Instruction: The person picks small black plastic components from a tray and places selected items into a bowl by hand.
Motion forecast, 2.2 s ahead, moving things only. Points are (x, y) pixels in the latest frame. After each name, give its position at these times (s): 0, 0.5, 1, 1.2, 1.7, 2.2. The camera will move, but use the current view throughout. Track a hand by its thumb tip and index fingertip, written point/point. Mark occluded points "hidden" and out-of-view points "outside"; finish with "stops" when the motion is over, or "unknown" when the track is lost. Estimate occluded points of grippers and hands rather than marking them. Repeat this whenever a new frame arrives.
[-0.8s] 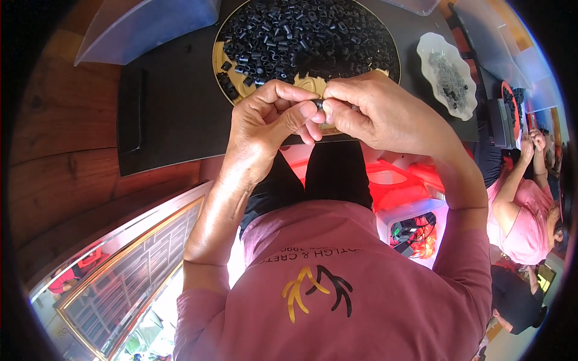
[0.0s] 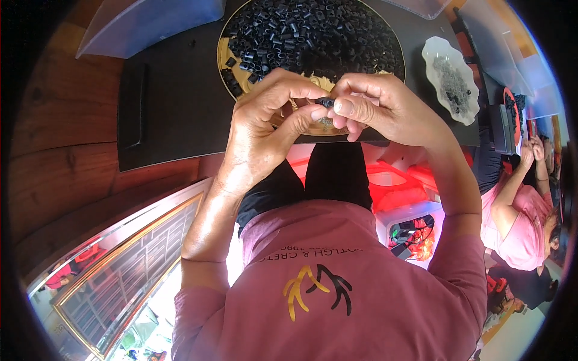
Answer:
small black plastic component: (326, 102) (334, 104) (339, 99) (335, 97) (334, 102) (330, 95)
left hand: (320, 113)/(322, 95) (332, 122)/(342, 89) (332, 107)/(342, 84) (334, 104)/(342, 79) (329, 109)/(338, 82) (318, 97)/(328, 81)
right hand: (340, 101)/(330, 112) (349, 98)/(318, 101) (354, 94)/(315, 91) (354, 90)/(316, 92) (345, 94)/(310, 96) (342, 92)/(321, 93)

